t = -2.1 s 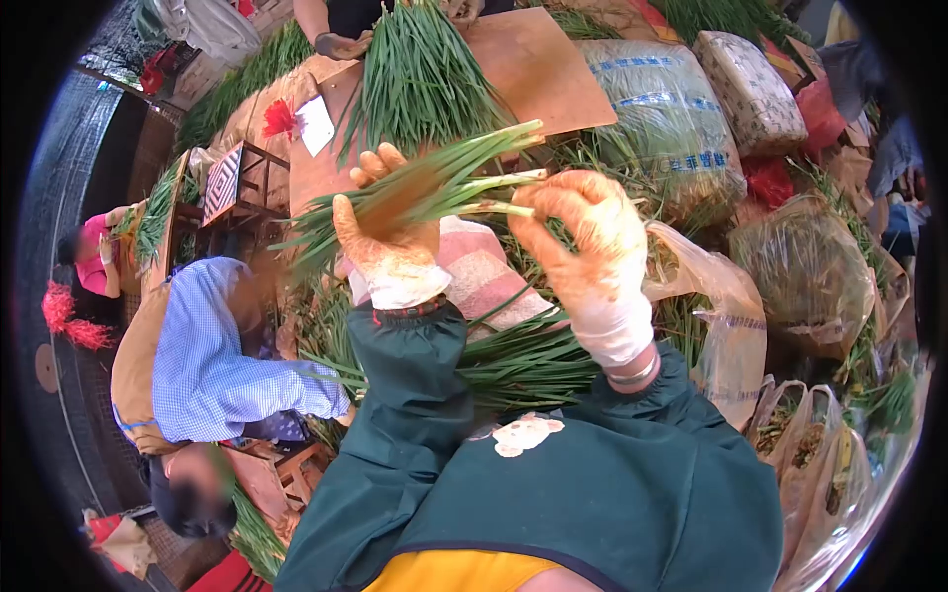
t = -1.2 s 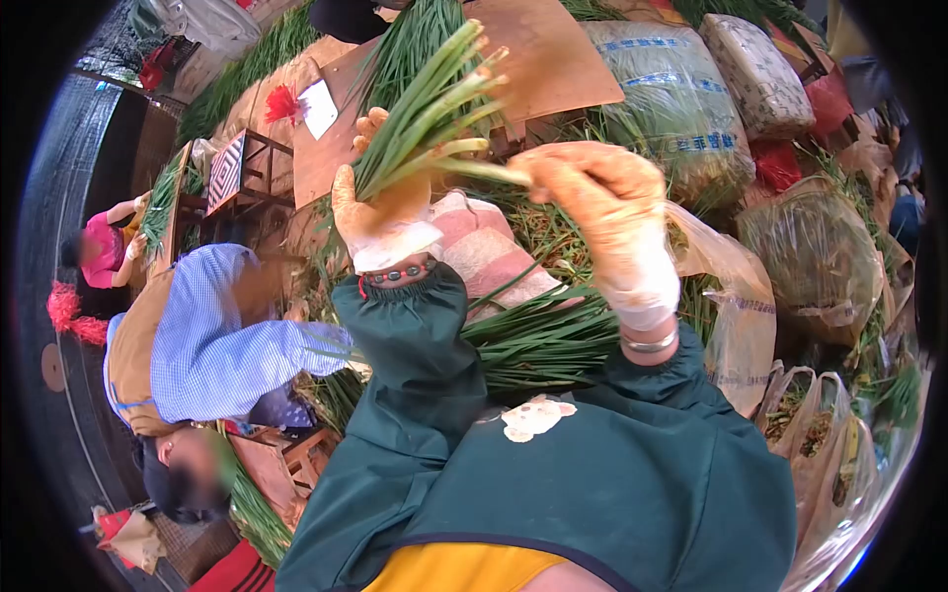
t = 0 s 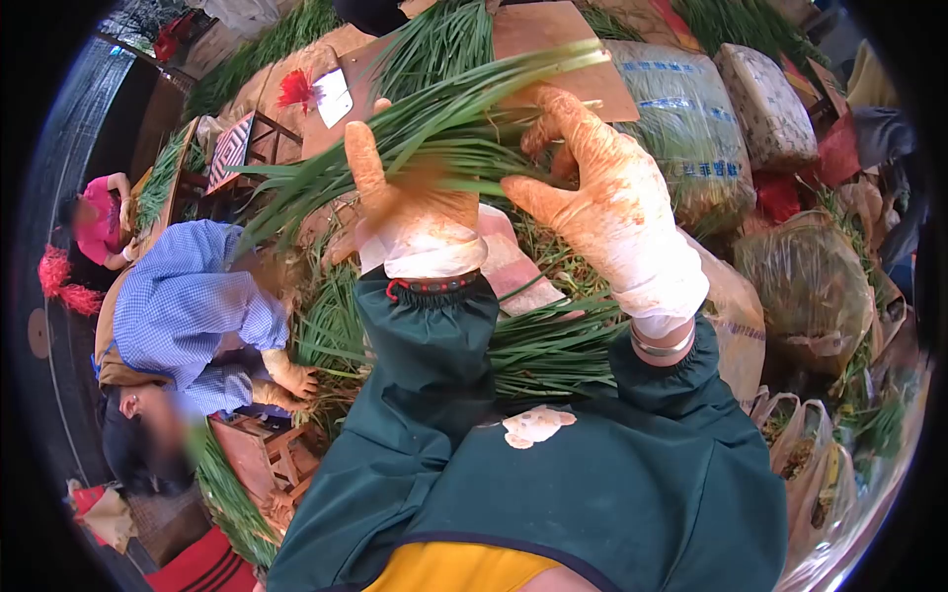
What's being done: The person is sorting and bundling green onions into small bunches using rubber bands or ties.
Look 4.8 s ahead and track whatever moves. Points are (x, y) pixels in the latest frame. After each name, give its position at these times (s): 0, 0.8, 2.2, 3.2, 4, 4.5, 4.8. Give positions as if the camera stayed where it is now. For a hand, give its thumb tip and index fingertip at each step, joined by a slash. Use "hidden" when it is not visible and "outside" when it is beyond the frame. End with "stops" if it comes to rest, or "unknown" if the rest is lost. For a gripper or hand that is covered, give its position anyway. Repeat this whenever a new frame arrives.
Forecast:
small bunch of green onions: (422, 130) (412, 129) (445, 137) (497, 97) (481, 112) (432, 140) (466, 127)
left hand: (344, 144)/(392, 112) (346, 136)/(362, 109) (392, 123)/(400, 102) (566, 214)/(582, 202) (513, 258)/(520, 252) (471, 227)/(498, 242) (448, 235)/(515, 246)
right hand: (516, 181)/(523, 121) (712, 178)/(696, 175) (653, 158)/(688, 100) (556, 230)/(547, 242) (519, 111)/(514, 95) (640, 155)/(643, 143) (497, 153)/(483, 62)

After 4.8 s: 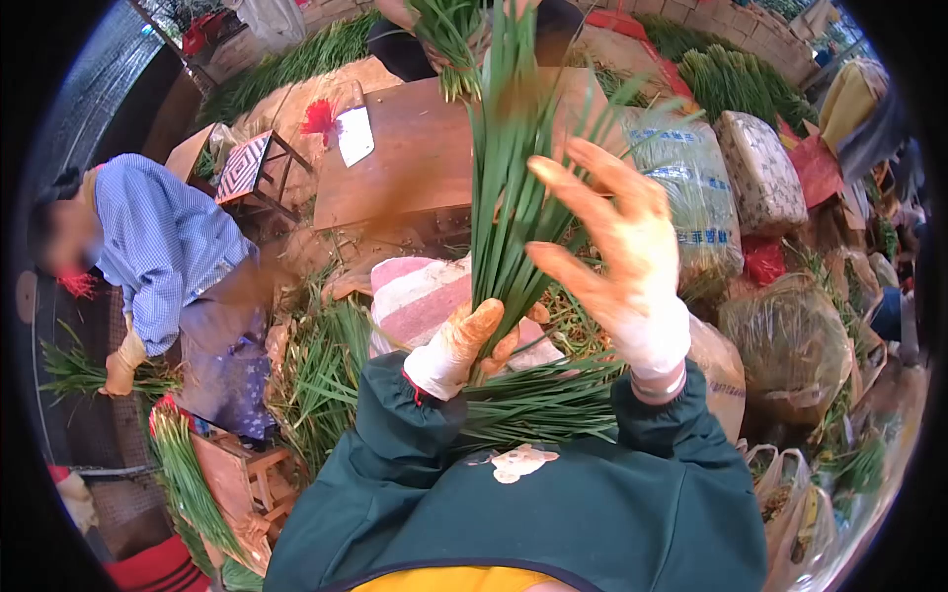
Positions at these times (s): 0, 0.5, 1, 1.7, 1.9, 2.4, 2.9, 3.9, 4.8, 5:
small bunch of green onions: (511, 207) (512, 213) (485, 222) (486, 225) (486, 220) (497, 219) (508, 209) (488, 230) (476, 233) (469, 240)
yellowish onion leaf: hidden hidden hidden hidden hidden hidden hidden hidden (554, 283) (564, 311)
left hand: (493, 305)/(539, 314) (514, 329)/(532, 313) (497, 323)/(530, 294) (502, 319)/(515, 311) (512, 323)/(521, 304) (532, 350)/(541, 320) (524, 348)/(540, 322) (502, 300)/(531, 303) (499, 300)/(521, 263) (500, 287)/(523, 244)
right hand: (542, 238)/(544, 160) (537, 237)/(533, 216) (627, 252)/(630, 234) (626, 214)/(631, 212) (617, 263)/(625, 202) (510, 229)/(515, 210) (503, 236)/(508, 213) (518, 245)/(515, 219) (604, 234)/(589, 247) (639, 272)/(618, 279)

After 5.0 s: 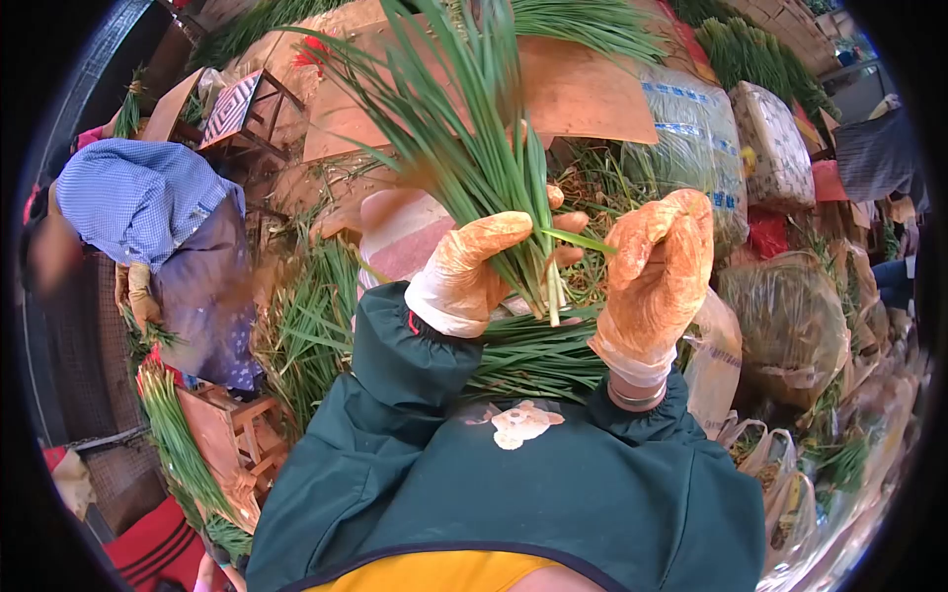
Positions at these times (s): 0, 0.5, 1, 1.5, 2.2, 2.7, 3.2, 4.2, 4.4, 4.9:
small bunch of green onions: (481, 155) (523, 157) (515, 139) (514, 148) (449, 133) (441, 148) (445, 154) (517, 156) (498, 117) (594, 107)
yellowish onion leaf: (595, 244) (612, 137) (596, 149) (699, 20) (753, 209) hidden hidden hidden hidden hidden
left hand: (518, 211)/(543, 167) (550, 254)/(573, 222) (559, 253)/(567, 214) (539, 233)/(561, 202) (496, 175)/(511, 160) (546, 185)/(537, 159) (538, 179)/(532, 161) (544, 247)/(555, 189) (548, 249)/(554, 195) (547, 250)/(536, 211)
right hand: (687, 208)/(661, 213) (671, 96)/(649, 95) (568, 165)/(555, 149) (655, 67)/(621, 50) (664, 252)/(653, 232) (557, 239)/(568, 218) (575, 214)/(571, 225) (683, 156)/(685, 151) (617, 216)/(620, 180) (552, 163)/(544, 132)

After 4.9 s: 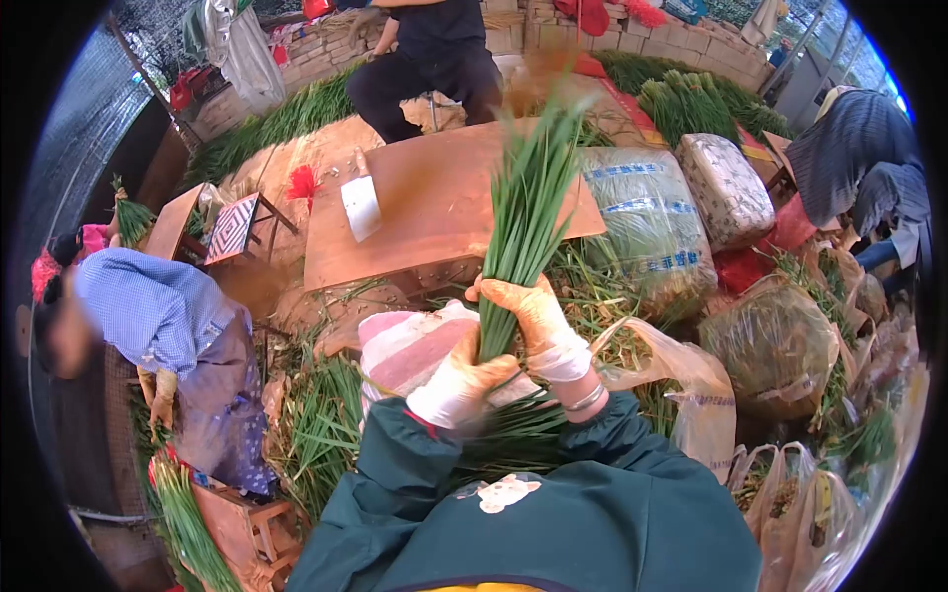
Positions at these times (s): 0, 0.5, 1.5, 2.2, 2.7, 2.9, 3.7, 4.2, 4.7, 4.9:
small bunch of green onions: (521, 229) (422, 223) (368, 274) (376, 235) (401, 212) (377, 225) (387, 205) (392, 204) (416, 216) (421, 217)
left hand: (505, 348)/(494, 319) (482, 271)/(486, 250) (437, 268)/(417, 240) (473, 281)/(464, 260) (493, 288)/(481, 272) (448, 274)/(454, 283) (448, 312)/(436, 305) (445, 308)/(441, 312) (446, 320)/(444, 310) (453, 329)/(451, 322)
right hand: (490, 284)/(485, 258) (584, 275)/(540, 258) (521, 333)/(527, 323) (523, 297)/(550, 250) (483, 291)/(465, 273) (490, 310)/(487, 274) (384, 267)/(395, 233) (404, 250)/(407, 239) (556, 203)/(556, 203) (487, 228)/(485, 188)

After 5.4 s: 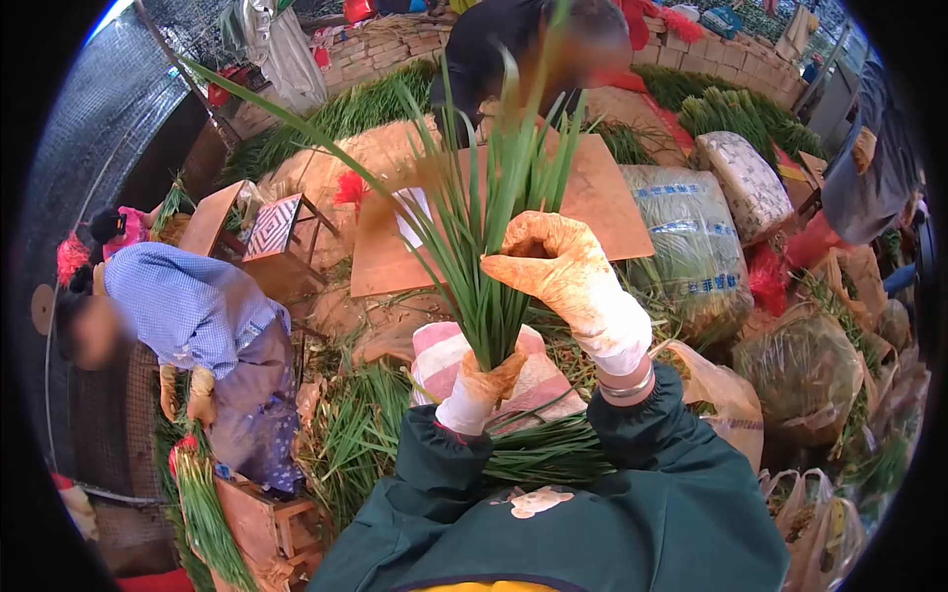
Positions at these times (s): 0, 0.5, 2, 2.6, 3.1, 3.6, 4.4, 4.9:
small bunch of green onions: (489, 237) (486, 251) (484, 262) (492, 247) (575, 337) (603, 203) (582, 251) (582, 251)
large bunch of green onions: (545, 450) (545, 450) (545, 450) (545, 450) (545, 450) (545, 450) (545, 450) (467, 489)
left hand: (524, 350)/(521, 351) (519, 348)/(518, 352) (507, 354)/(509, 363) (459, 342)/(453, 327) (472, 360)/(475, 338) (355, 376)/(322, 345) (369, 501)/(359, 491) (385, 470)/(392, 454)
right hand: (491, 267)/(504, 262) (503, 255)/(509, 249) (534, 188)/(538, 178) (638, 307)/(660, 266) (508, 371)/(480, 302) (569, 190)/(578, 169) (436, 454)/(416, 443) (420, 482)/(416, 453)

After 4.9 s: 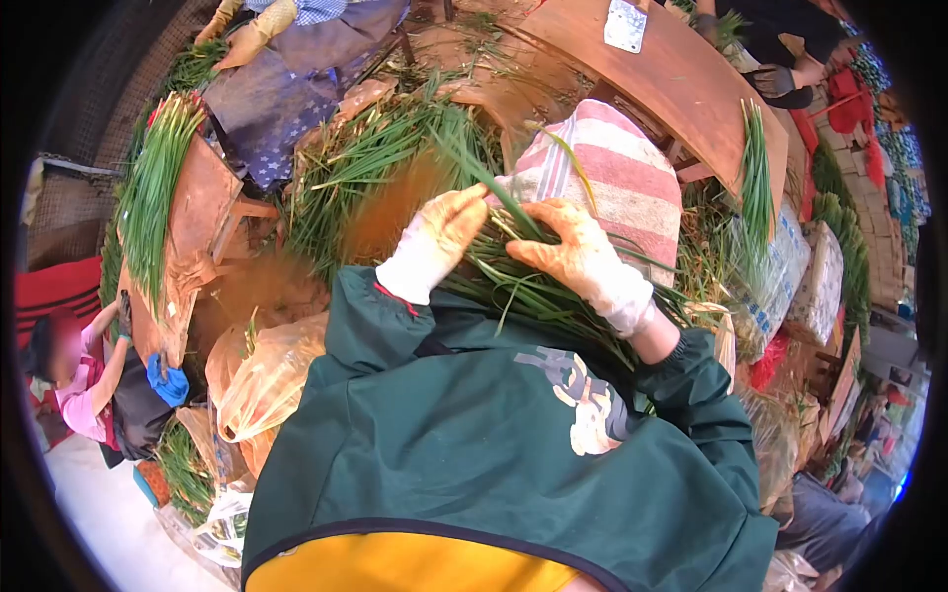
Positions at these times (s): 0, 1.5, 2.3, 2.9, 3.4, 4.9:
large bunch of green onions: (548, 289) (626, 322) (568, 277) (605, 265) (807, 334) (840, 253)
left hand: (467, 200)/(481, 189) (609, 244)/(640, 240) (401, 230)/(446, 227) (380, 222)/(390, 182) (547, 224)/(566, 214) (834, 186)/(855, 247)
right hand: (510, 241)/(520, 206) (853, 417)/(868, 411) (484, 301)/(498, 212) (595, 234)/(599, 157) (904, 337)/(898, 304) (882, 318)/(891, 327)

